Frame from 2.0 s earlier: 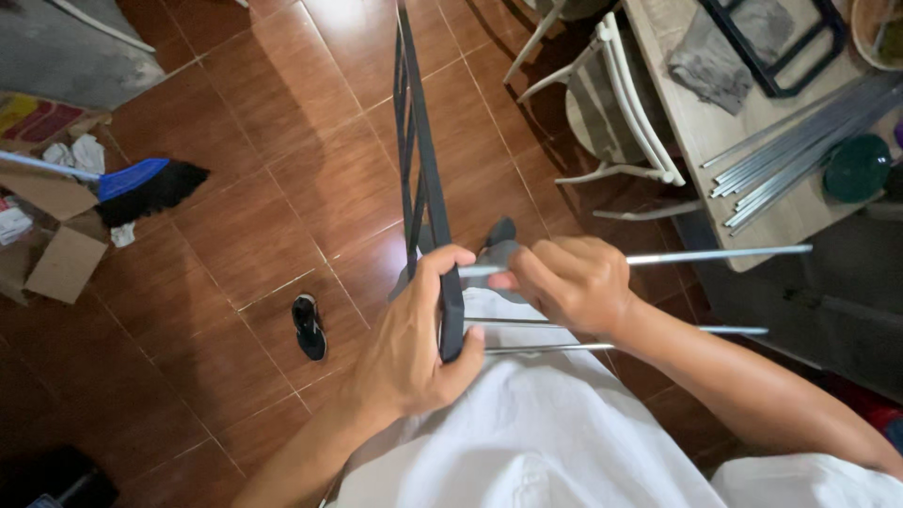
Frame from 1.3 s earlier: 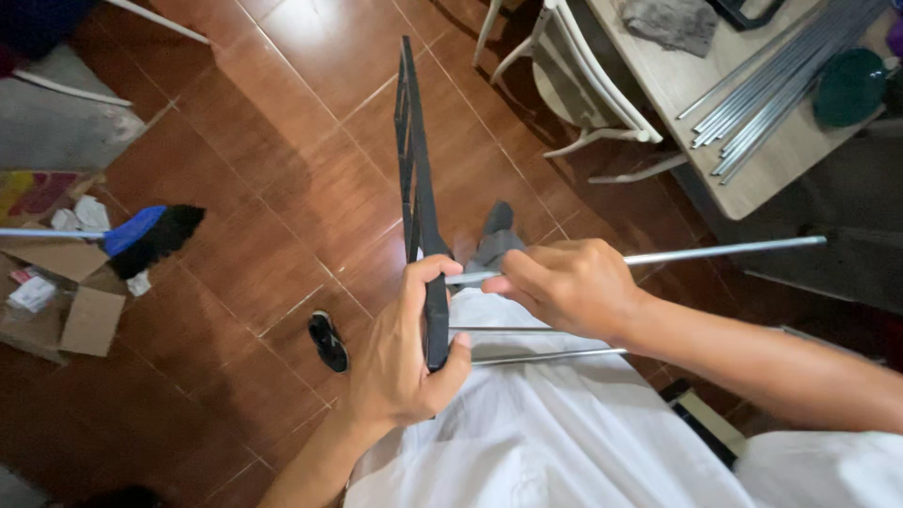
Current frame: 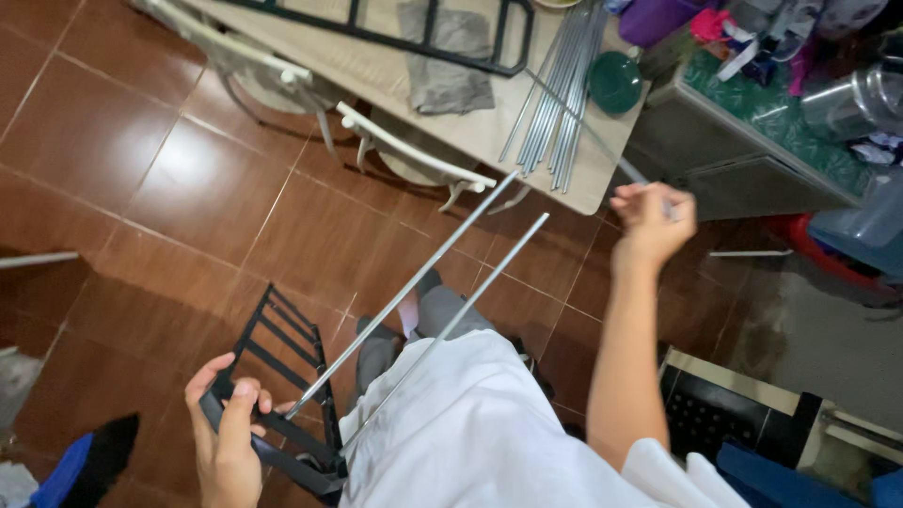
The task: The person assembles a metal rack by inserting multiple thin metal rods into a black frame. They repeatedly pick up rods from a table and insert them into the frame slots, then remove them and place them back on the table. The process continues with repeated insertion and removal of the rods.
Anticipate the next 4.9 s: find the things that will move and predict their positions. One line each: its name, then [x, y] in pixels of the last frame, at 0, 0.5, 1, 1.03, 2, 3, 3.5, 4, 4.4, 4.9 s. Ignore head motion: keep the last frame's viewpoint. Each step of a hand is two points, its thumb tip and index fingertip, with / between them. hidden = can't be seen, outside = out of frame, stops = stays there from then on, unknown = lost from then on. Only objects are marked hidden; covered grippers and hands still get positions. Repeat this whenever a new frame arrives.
black ladder-shaped rack frame: [282, 388] [300, 305] [308, 307] [310, 310] [344, 419] [247, 480] [223, 426] [268, 272] [298, 225] [317, 230]
thin silver metal rod: [600, 141] [571, 73] hidden hidden hidden hidden hidden hidden hidden hidden
thin silver metal rod: [402, 294] [401, 224] [411, 221] [415, 221] [498, 323] [538, 393] [581, 220] [640, 82] [569, 49] hidden
thin silver metal rod: [447, 330] [454, 256] [462, 251] [464, 254] [515, 389] [450, 455] [404, 339] [425, 227] [447, 199] [458, 194]
left hand: [244, 387]/[227, 358] [249, 320]/[229, 296] [274, 319]/[240, 287] [278, 322]/[244, 288] [379, 450]/[363, 416] outside/[275, 481] [183, 450]/[218, 427] [213, 284]/[249, 277] [275, 237]/[290, 234] [286, 238]/[307, 235]
right hand: [654, 178]/[659, 184] [560, 124]/[567, 122] [562, 114]/[566, 107] [570, 116]/[574, 110] [417, 405]/[440, 384] [457, 389]/[479, 408] [608, 213]/[608, 211] [577, 155]/[573, 140] [542, 117]/[536, 103] [543, 85]/[542, 72]

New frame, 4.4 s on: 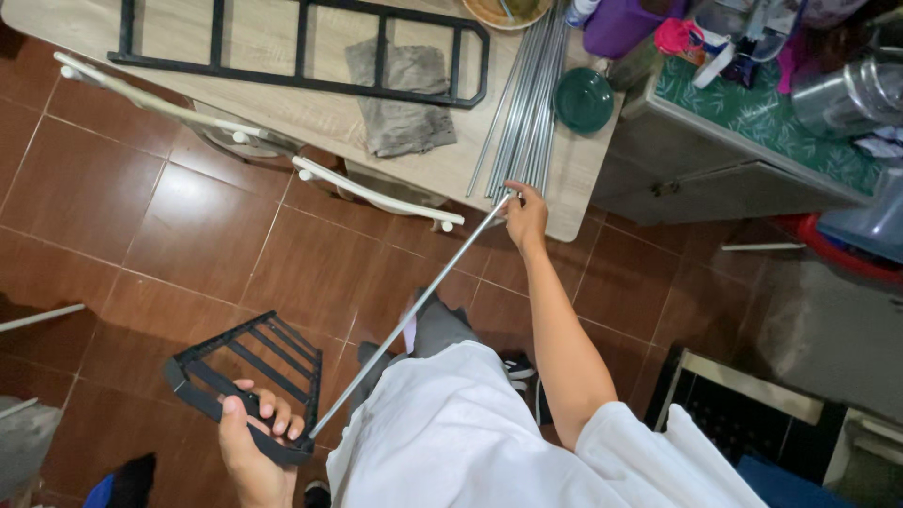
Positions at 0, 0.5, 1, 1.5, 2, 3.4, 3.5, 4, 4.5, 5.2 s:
black ladder-shaped rack frame: [254, 378] [275, 377] [291, 407] [312, 444] outside [287, 504] [282, 497] [335, 462] [160, 478] [231, 290]
thin silver metal rod: [411, 313] [422, 305] [448, 324] [492, 440] outside outside [493, 507] outside [539, 400] [586, 138]
left hand: [227, 404]/[248, 385] [240, 400]/[266, 381] [263, 409]/[288, 381] [315, 488]/[358, 498] outside outside outside [326, 505]/outside outside [168, 354]/[217, 379]
right hand: [512, 192]/[504, 177] [510, 158]/[507, 144] [411, 388]/[403, 371] [403, 495]/[424, 487] outside outside outside outside [524, 374]/[521, 368] [594, 187]/[587, 173]

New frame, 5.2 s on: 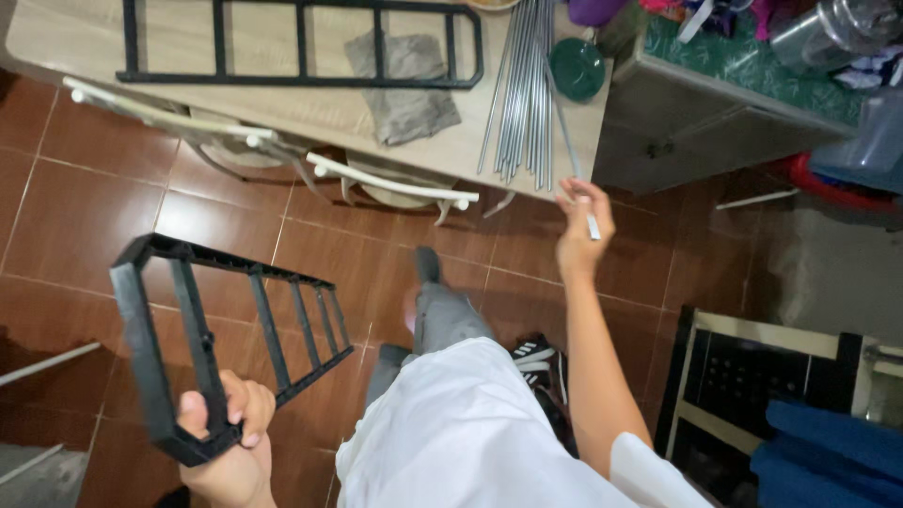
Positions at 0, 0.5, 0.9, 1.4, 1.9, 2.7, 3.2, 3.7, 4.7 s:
black ladder-shaped rack frame: [240, 332] [261, 283] [278, 241] [271, 228] [241, 265] [204, 100] [242, 39] [245, 20] [274, 34]
thin silver metal rod: [570, 148] [524, 89] hidden hidden hidden hidden hidden hidden hidden
gray cloth rag: [404, 87] [404, 87] [404, 87] [399, 88] [401, 90] [474, 201] [500, 212] [480, 206] [458, 194]
left hand: [185, 403]/[234, 420] [225, 335]/[264, 358] [247, 281]/[282, 308] [269, 267]/[293, 268] [245, 308]/[277, 305] [402, 137]/[381, 134] [416, 95]/[400, 85] [408, 94]/[390, 66] [377, 111]/[383, 113]
right hand: [582, 194]/[574, 181] [509, 148]/[517, 123] [517, 179]/[529, 123] [405, 159]/[407, 118] [413, 76]/[421, 68] [485, 200]/[472, 190] [516, 218]/[506, 207] [500, 219]/[493, 209] [477, 208]/[474, 190]

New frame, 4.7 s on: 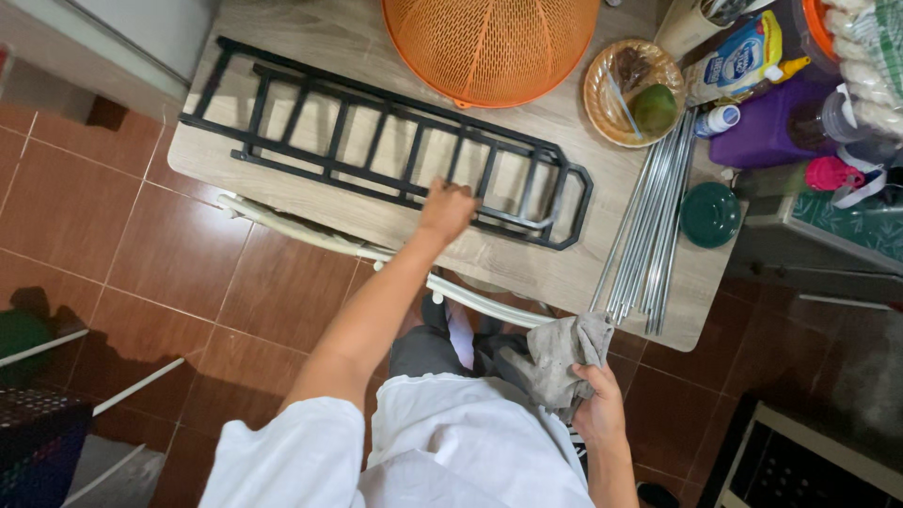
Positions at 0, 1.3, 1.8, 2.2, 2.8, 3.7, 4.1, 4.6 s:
black ladder-shaped rack frame: [378, 134] [364, 148] [418, 202] stops
black ladder-shaped rack frame: [413, 158] [373, 159] [431, 203] stops
thin silver metal rod: [621, 226] [621, 226] [621, 226] [621, 226] [632, 205] [672, 467] outside outside
gray cloth rag: [564, 360] [567, 360] [615, 375] [646, 397] [687, 359] [534, 440] [533, 478] [533, 467]
left hand: [470, 210]/[475, 211] [456, 235]/[460, 209] [552, 288]/[546, 273] [574, 268]/[562, 255] [566, 280]/[562, 285] outside outside outside
right hand: [579, 367]/[573, 335] [582, 370]/[580, 334] [672, 390]/[647, 354] [700, 409]/[679, 381] [740, 369]/[714, 340] [588, 437]/[564, 412] [579, 505]/[543, 496] [581, 498]/[551, 484]

